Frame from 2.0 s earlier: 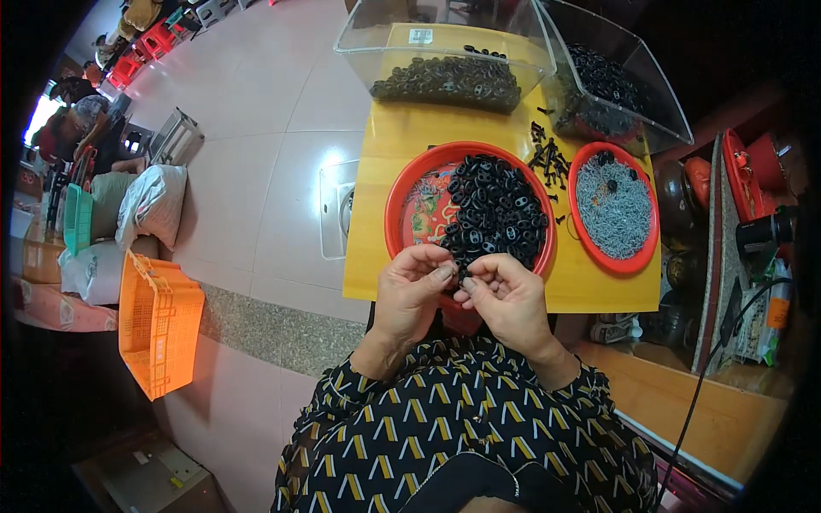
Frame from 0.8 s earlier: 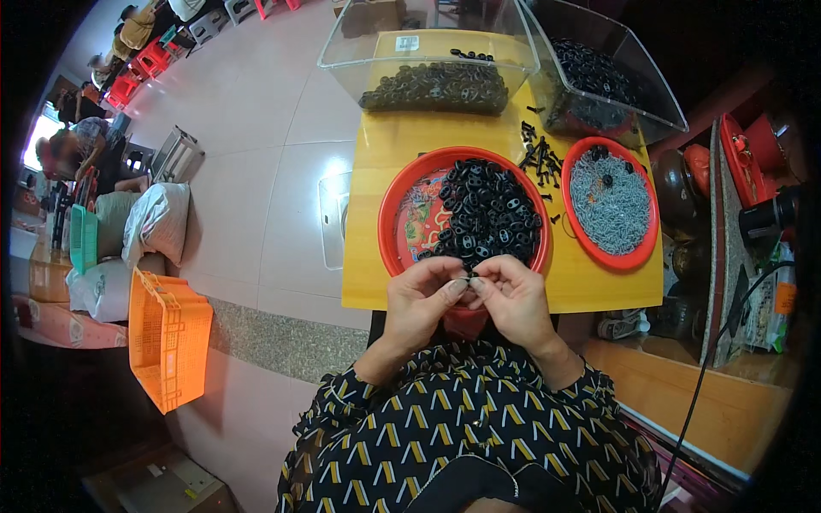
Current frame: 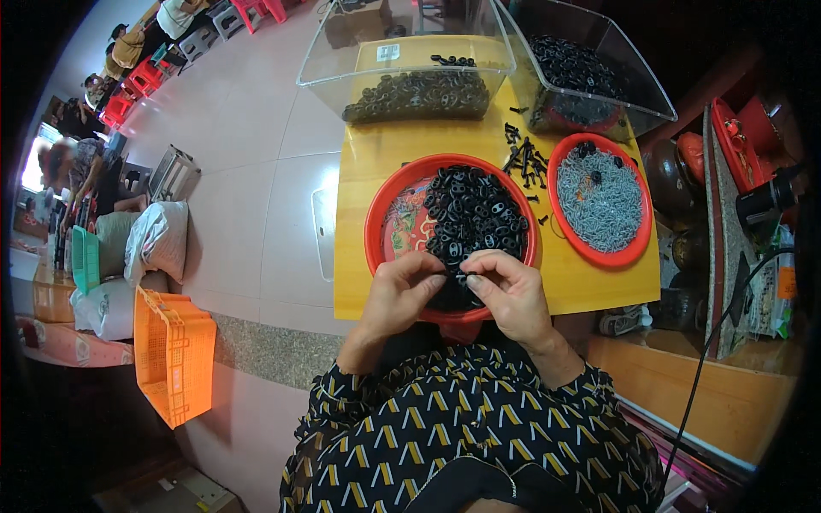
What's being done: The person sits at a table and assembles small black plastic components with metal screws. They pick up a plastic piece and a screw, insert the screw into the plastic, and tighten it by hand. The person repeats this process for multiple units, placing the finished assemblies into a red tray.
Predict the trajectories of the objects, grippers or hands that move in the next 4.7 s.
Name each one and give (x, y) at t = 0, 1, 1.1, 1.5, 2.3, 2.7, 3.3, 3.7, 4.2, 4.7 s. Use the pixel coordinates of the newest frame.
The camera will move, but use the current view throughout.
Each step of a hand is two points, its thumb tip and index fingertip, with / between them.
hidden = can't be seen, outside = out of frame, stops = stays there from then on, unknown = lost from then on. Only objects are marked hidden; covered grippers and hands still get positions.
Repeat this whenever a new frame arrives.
small black plastic insert: (464, 272) (457, 282) (457, 282) (456, 285) (455, 294) (454, 290) (453, 287) hidden hidden hidden
black oval plastic frame: (444, 273) (439, 283) (439, 283) (444, 286) (452, 296) (451, 290) (451, 287) hidden hidden hidden
left hand: (443, 281)/(442, 270) (434, 291)/(437, 269) (434, 293)/(438, 270) (440, 296)/(445, 273) (447, 301)/(455, 280) (450, 297)/(458, 275) (447, 298)/(450, 269) (411, 251)/(412, 242) (423, 235)/(427, 231) (419, 245)/(423, 235)
right hand: (472, 277)/(470, 268) (460, 287)/(462, 281) (459, 288)/(460, 282) (458, 290)/(461, 285) (460, 297)/(459, 285) (457, 291)/(457, 283) (460, 283)/(459, 286) (600, 69)/(589, 70) (491, 238)/(489, 230) (484, 228)/(479, 226)

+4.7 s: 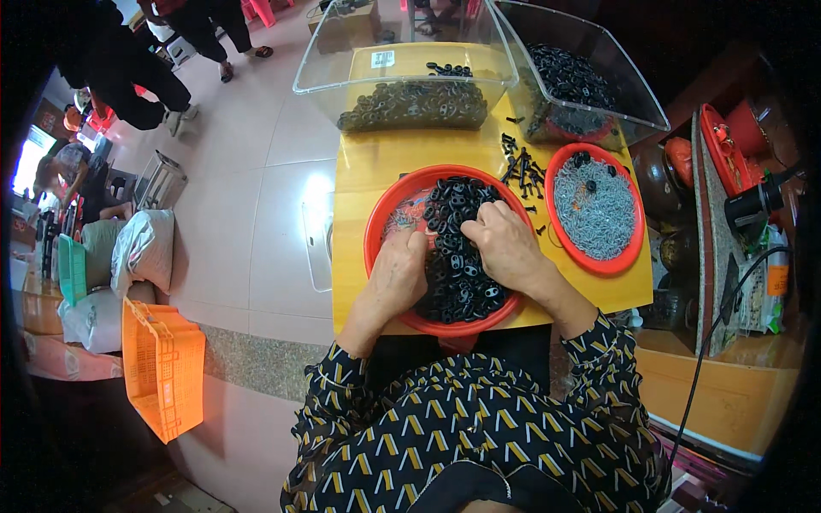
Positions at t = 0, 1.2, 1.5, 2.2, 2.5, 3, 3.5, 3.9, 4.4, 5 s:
small black plastic insert: hidden hidden (472, 239) (456, 290) (455, 293) (455, 297) (462, 305) (466, 297) (496, 289) (485, 285)
left hand: (417, 256)/(422, 246) (416, 284)/(421, 276) (424, 286)/(425, 282) (434, 288)/(438, 284) (437, 292)/(439, 287) (444, 298)/(446, 296) (460, 307)/(457, 310) (461, 304)/(462, 293) (416, 239)/(422, 232) (432, 280)/(436, 263)
right hand: (482, 239)/(477, 237) (474, 246)/(464, 243) (478, 247)/(478, 242) (458, 296)/(459, 297) (454, 301)/(456, 306) (455, 307)/(463, 313) (464, 310)/(470, 312) (471, 299)/(469, 303) (494, 295)/(495, 300) (483, 290)/(485, 290)

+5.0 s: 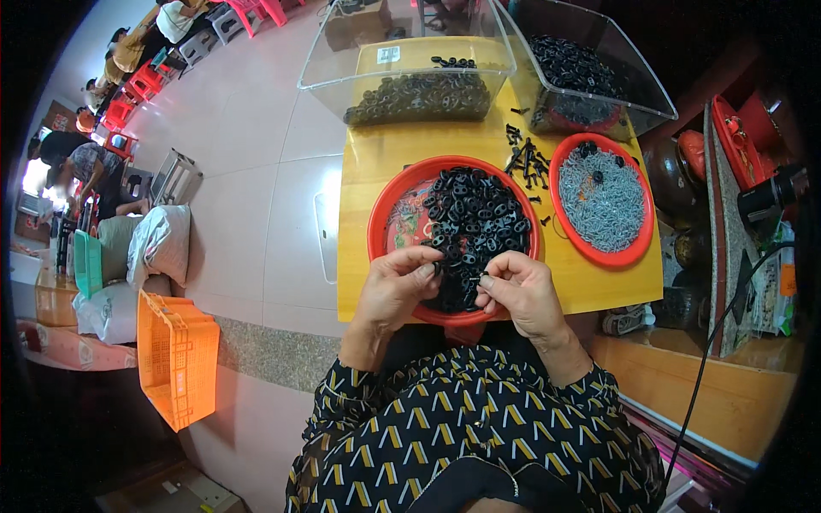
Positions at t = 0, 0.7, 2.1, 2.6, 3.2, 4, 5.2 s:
small black plastic insert: (485, 274) (470, 276) (459, 291) (457, 298) (456, 291) hidden hidden
black oval plastic frame: (437, 267) (437, 284) (449, 293) (453, 299) (453, 291) hidden hidden
left hand: (432, 269)/(437, 253) (435, 287)/(443, 268) (446, 303)/(450, 281) (450, 305)/(455, 286) (453, 298)/(458, 279) (438, 303)/(428, 266) (410, 257)/(409, 246)
right hand: (483, 280)/(486, 279) (473, 277)/(469, 274) (459, 296)/(461, 290) (461, 300)/(461, 295) (458, 290)/(463, 292) (477, 258)/(478, 261) (492, 244)/(490, 243)

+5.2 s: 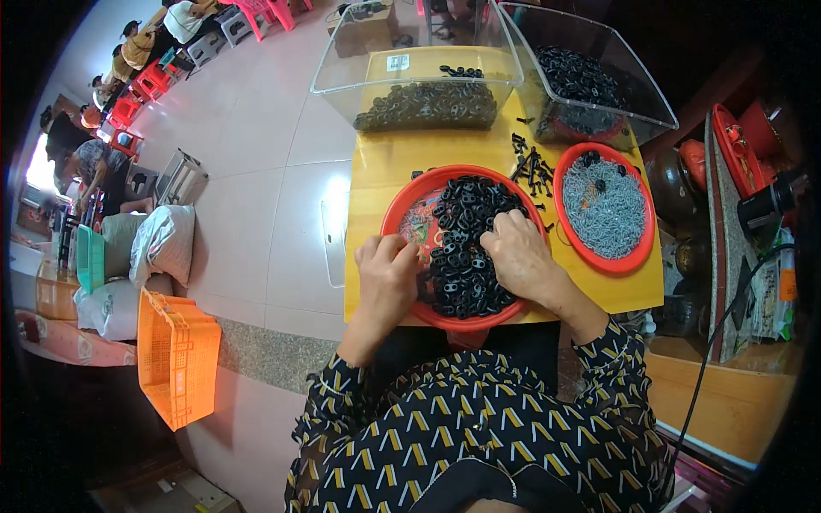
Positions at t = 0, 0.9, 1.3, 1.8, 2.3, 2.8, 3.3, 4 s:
small black plastic insert: hidden (491, 260) (480, 266) (460, 279) (458, 284) (461, 289) (492, 273) (492, 279)
left hand: (417, 261)/(416, 250) (425, 254)/(434, 237) (438, 274)/(435, 271) (436, 277)/(433, 263) (443, 284)/(439, 268) (454, 291)/(455, 283) (415, 259)/(415, 246) (428, 256)/(434, 249)
right hand: (497, 250)/(495, 249) (493, 267)/(487, 253) (483, 269)/(480, 267) (464, 285)/(463, 274) (459, 288)/(461, 282) (463, 295)/(465, 289) (491, 280)/(491, 271) (493, 284)/(491, 276)

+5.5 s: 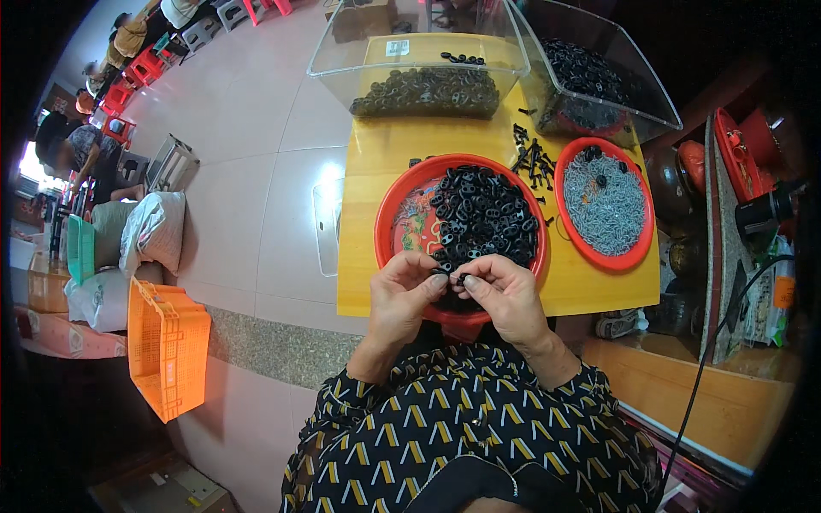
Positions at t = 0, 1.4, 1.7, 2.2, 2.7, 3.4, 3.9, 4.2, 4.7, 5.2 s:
black oval plastic frame: (440, 272) (449, 283) (454, 287) (458, 290) (458, 290) (454, 277) (452, 277) (445, 274) (450, 277) (449, 280)
left hand: (441, 276)/(437, 263) (447, 294)/(448, 272) (454, 296)/(454, 274) (454, 298)/(457, 279) (458, 298)/(462, 281) (451, 288)/(452, 263) (452, 289)/(448, 268) (441, 284)/(440, 262) (449, 291)/(446, 264) (449, 293)/(445, 264)

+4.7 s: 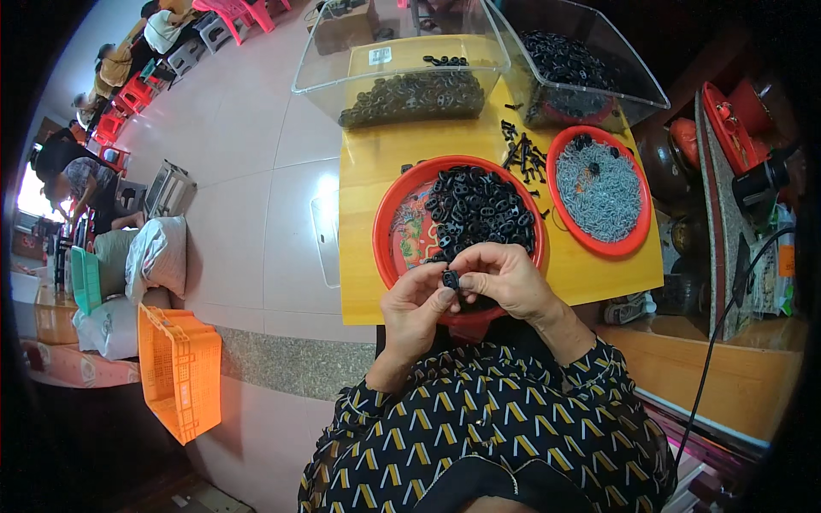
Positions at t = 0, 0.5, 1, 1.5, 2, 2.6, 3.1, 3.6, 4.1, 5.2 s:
small black plastic insert: (450, 278) (450, 281) (452, 284) (451, 276) (454, 280) (453, 288) (459, 285) (463, 259) (460, 264) hidden
black oval plastic frame: (450, 278) (450, 281) (452, 284) (450, 276) (452, 280) (453, 288) (457, 285) (461, 259) (460, 264) hidden
left hand: (451, 292)/(445, 266) (451, 294)/(445, 266) (449, 298)/(448, 272) (446, 290)/(443, 263) (447, 290)/(446, 268) (448, 298)/(451, 272) (453, 293)/(454, 267) (456, 269)/(456, 251) (452, 271)/(453, 265) (412, 248)/(414, 234)
right hand: (461, 279)/(453, 269) (462, 285)/(456, 272) (463, 287)/(459, 274) (470, 272)/(463, 266) (465, 278)/(459, 273) (466, 294)/(465, 281) (470, 289)/(468, 276) (479, 266)/(471, 248) (467, 274)/(462, 271) (513, 229)/(514, 220)

